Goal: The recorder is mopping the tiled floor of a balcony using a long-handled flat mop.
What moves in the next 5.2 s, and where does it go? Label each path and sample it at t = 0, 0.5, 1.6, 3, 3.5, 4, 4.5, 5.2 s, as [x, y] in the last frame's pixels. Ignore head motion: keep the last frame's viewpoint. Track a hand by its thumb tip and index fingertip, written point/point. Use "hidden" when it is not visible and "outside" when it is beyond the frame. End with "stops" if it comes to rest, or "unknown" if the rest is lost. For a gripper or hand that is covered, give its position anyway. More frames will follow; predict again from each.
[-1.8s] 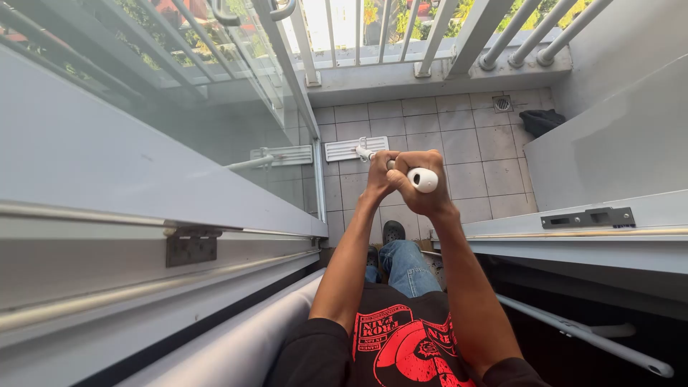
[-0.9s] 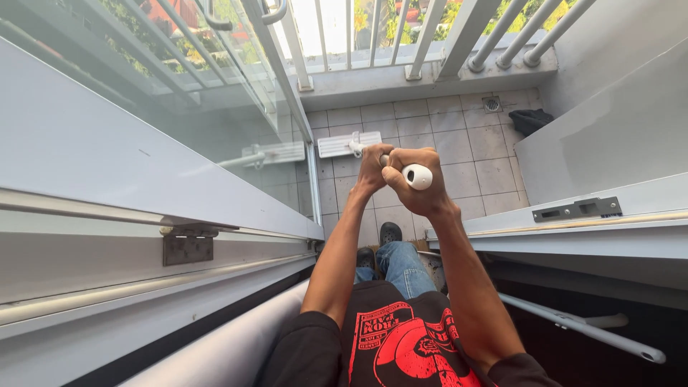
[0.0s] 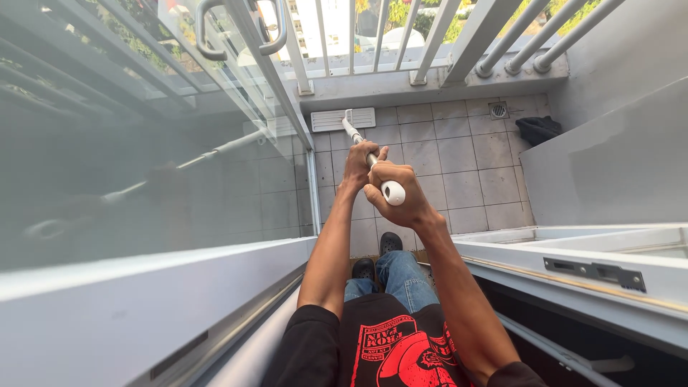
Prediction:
white long-handled flat mop: [351, 129] [347, 107] [350, 128] [337, 236] [319, 243] [319, 237] [336, 179] [348, 126]
left hand: [389, 150]/[376, 163] [386, 131]/[367, 144] [387, 147]/[372, 159] [390, 221]/[378, 230] [376, 222]/[363, 229] [375, 214]/[362, 222] [388, 181]/[368, 184] [379, 147]/[368, 147]
right hand: [365, 190]/[378, 194] [364, 152]/[377, 162] [368, 173]/[385, 181] [361, 262]/[383, 273] [334, 263]/[365, 269] [339, 245]/[363, 256] [362, 201]/[382, 214] [367, 149]/[381, 159]

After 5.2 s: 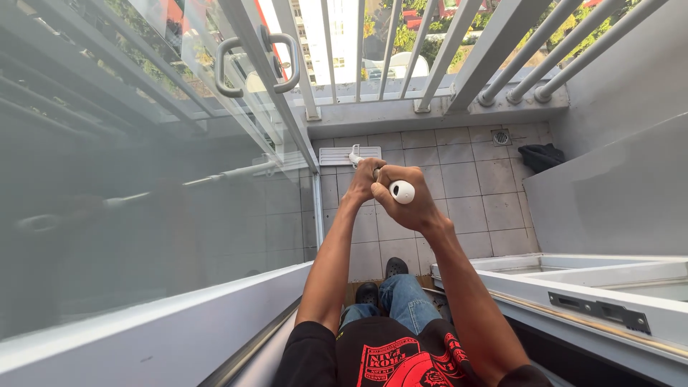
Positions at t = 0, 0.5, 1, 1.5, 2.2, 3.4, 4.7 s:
white long-handled flat mop: [355, 158] [355, 159] [353, 170] [350, 194] [343, 231] [335, 261] [359, 167]
left hand: [385, 176]/[374, 176] [390, 176]/[378, 178] [386, 176]/[371, 191] [382, 198]/[370, 207] [384, 227]/[374, 237] [395, 233]/[386, 243] [389, 188]/[379, 185]
right hand: [374, 186]/[388, 196] [371, 187]/[388, 198] [364, 209]/[381, 219] [362, 233]/[383, 243] [351, 277]/[375, 287] [366, 270]/[393, 282] [373, 198]/[391, 208]

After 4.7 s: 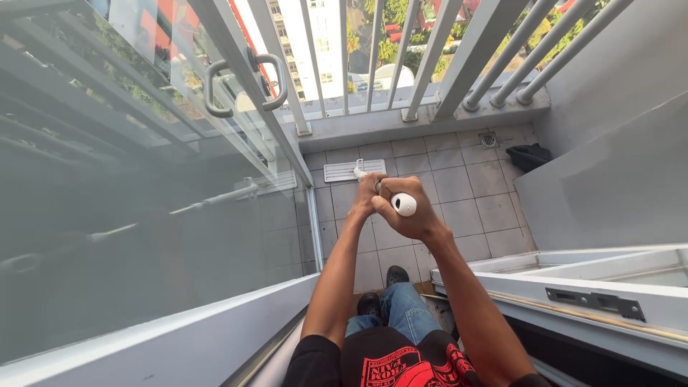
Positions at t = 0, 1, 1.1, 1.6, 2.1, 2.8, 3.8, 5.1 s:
white long-handled flat mop: [359, 172] [360, 190] [359, 197] [351, 237] [344, 270] [342, 276] [367, 191] [396, 130]
left hand: [389, 191]/[379, 189] [388, 193]/[380, 202] [391, 199]/[385, 209] [397, 223]/[387, 229] [395, 235]/[389, 241] [393, 253]/[386, 263] [408, 202]/[389, 215] [426, 152]/[410, 164]
right hand: [375, 200]/[392, 209] [374, 222]/[393, 229] [371, 228]/[392, 236] [367, 256]/[390, 263] [362, 271]/[386, 281] [354, 302]/[384, 311] [383, 258]/[401, 269] [412, 171]/[427, 177]

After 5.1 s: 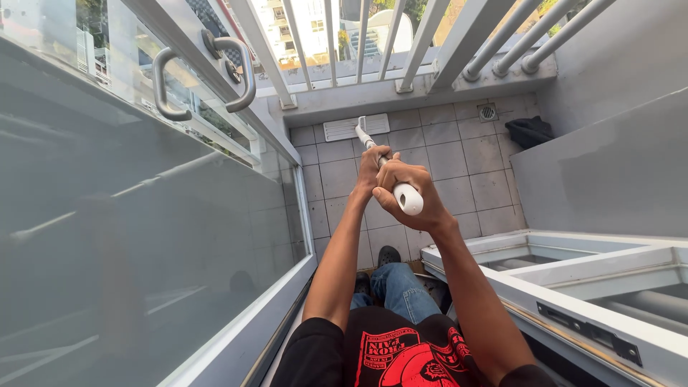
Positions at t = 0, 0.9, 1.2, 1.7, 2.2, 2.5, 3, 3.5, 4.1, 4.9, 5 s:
white long-handled flat mop: [363, 135] [360, 133] [360, 139] [364, 158] [359, 181] [357, 200] [342, 242] [333, 274] [313, 278] [305, 270] [305, 271]
left hand: [401, 153]/[384, 166] [392, 152]/[378, 154] [396, 150]/[376, 160] [401, 176]/[384, 188] [397, 191]/[381, 200] [396, 210]/[384, 212] [392, 234]/[383, 238] [388, 243]/[383, 242] [369, 250]/[363, 245] [357, 260]/[350, 263] [360, 259]/[352, 263]
right hand: [374, 192]/[391, 198] [364, 164]/[384, 167] [365, 178]/[384, 182] [372, 212]/[390, 216] [369, 229]/[386, 232] [365, 240]/[388, 242] [356, 264]/[378, 269] [346, 279]/[372, 284] [312, 292]/[336, 299] [294, 305]/[318, 311] [301, 300]/[324, 308]

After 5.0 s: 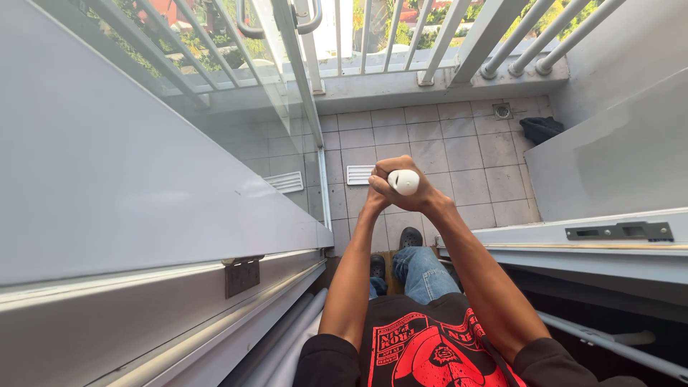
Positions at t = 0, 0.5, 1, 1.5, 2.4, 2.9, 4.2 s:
white long-handled flat mop: [363, 174] [408, 133] [448, 76] [448, 51] [442, 60] [446, 90] [427, 177]
left hand: [407, 179]/[399, 184] [451, 143]/[440, 148] [477, 106]/[464, 107] [473, 81]/[459, 95] [462, 87]/[450, 92] [470, 116]/[460, 118] [471, 165]/[467, 166]
right hand: [371, 178]/[390, 188] [434, 135]/[456, 143] [476, 98]/[488, 100] [464, 85]/[472, 81] [458, 80]/[474, 81] [470, 102]/[488, 104] [459, 162]/[480, 167]

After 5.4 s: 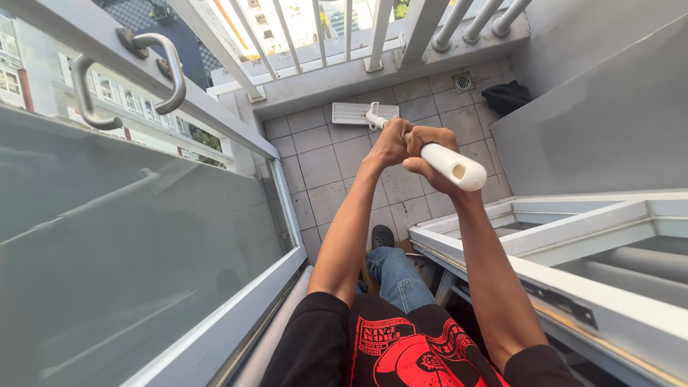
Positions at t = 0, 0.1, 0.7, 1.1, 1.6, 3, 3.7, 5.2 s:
white long-handled flat mop: [374, 118] [374, 112] [369, 97] [372, 115] [363, 174] [323, 264] [337, 197] [363, 149]
left hand: [419, 149]/[416, 140] [413, 145]/[408, 140] [413, 123]/[401, 122] [411, 137]/[399, 137] [415, 179]/[407, 178] [380, 241]/[379, 244] [385, 208]/[379, 206] [404, 178]/[388, 184]
right hand: [399, 166]/[424, 160] [396, 163]/[420, 157] [394, 118]/[414, 126] [388, 149]/[408, 154] [389, 197]/[410, 200] [339, 284]/[368, 287] [355, 249]/[374, 252] [379, 223]/[389, 233]

